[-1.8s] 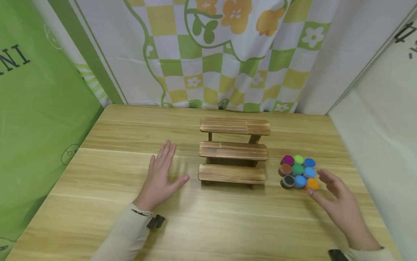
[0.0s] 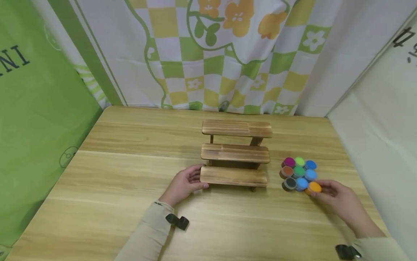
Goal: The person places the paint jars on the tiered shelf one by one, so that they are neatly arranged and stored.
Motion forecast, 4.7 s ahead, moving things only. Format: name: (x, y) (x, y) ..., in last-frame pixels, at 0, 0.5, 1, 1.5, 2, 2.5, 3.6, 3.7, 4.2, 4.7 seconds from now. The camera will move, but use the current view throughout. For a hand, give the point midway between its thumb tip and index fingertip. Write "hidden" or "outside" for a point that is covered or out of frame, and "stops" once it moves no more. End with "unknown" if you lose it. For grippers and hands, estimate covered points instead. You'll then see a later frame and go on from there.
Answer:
orange paint jar: (314, 188) (316, 188) (316, 184) (306, 174) (297, 168) (286, 161) (268, 151) (266, 150) (257, 146) (249, 140)
right hand: (313, 185) (317, 186) (316, 181) (306, 173) (297, 166) (287, 160) (268, 151) (267, 150) (260, 146) (251, 140)

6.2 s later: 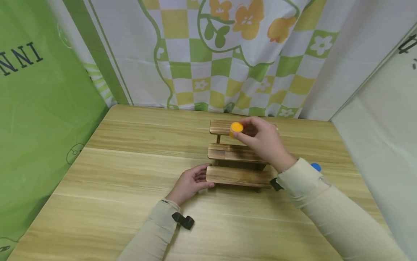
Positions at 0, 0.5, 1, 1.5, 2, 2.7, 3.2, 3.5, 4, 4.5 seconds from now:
orange paint jar: (237, 129) (230, 126) (227, 125) (225, 123) stops
right hand: (237, 130) (232, 127) (228, 125) (226, 124) (223, 123) (223, 124) (227, 127) (231, 128) (239, 129) (246, 132)

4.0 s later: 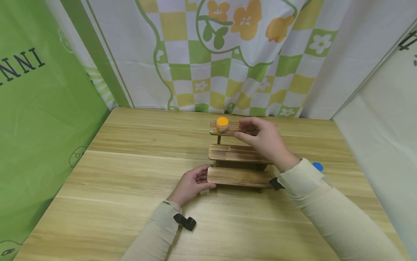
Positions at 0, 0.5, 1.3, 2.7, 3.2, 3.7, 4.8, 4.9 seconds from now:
right hand: (239, 130) (245, 133) (257, 142) (282, 163) (295, 169) (304, 174) (308, 179) (308, 180)

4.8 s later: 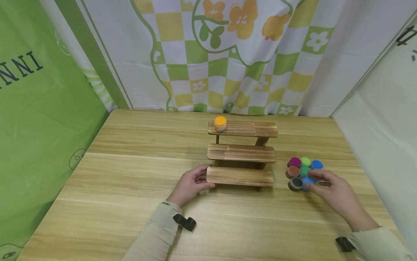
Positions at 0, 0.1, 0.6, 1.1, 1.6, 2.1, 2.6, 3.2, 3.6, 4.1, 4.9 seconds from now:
light blue paint jar: (308, 183) (308, 183) (307, 184) (308, 184) (311, 182) (310, 178) (304, 170) (296, 159) (291, 150) (284, 145) (277, 141)
right hand: (307, 178) (307, 178) (307, 180) (308, 182) (312, 178) (311, 174) (307, 166) (299, 156) (293, 146) (286, 141) (278, 139)

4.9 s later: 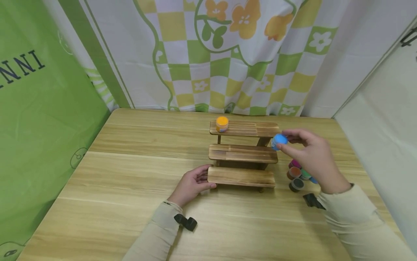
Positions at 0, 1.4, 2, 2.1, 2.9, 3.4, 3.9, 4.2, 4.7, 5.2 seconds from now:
light blue paint jar: (279, 141) (262, 133) (257, 130) (255, 129) (249, 126) stops
right hand: (280, 140) (263, 130) (257, 127) (256, 127) (250, 123) (251, 123) (258, 125) (263, 129) (270, 133) (277, 136)

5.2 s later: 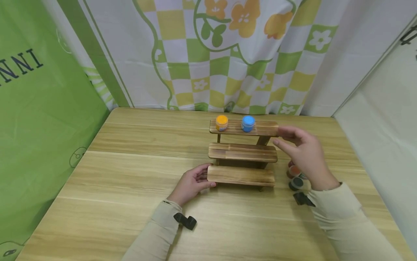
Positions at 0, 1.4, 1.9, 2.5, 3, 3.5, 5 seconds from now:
right hand: (276, 135) (298, 155) (300, 164) (296, 172) (296, 176) (297, 179) (296, 175)

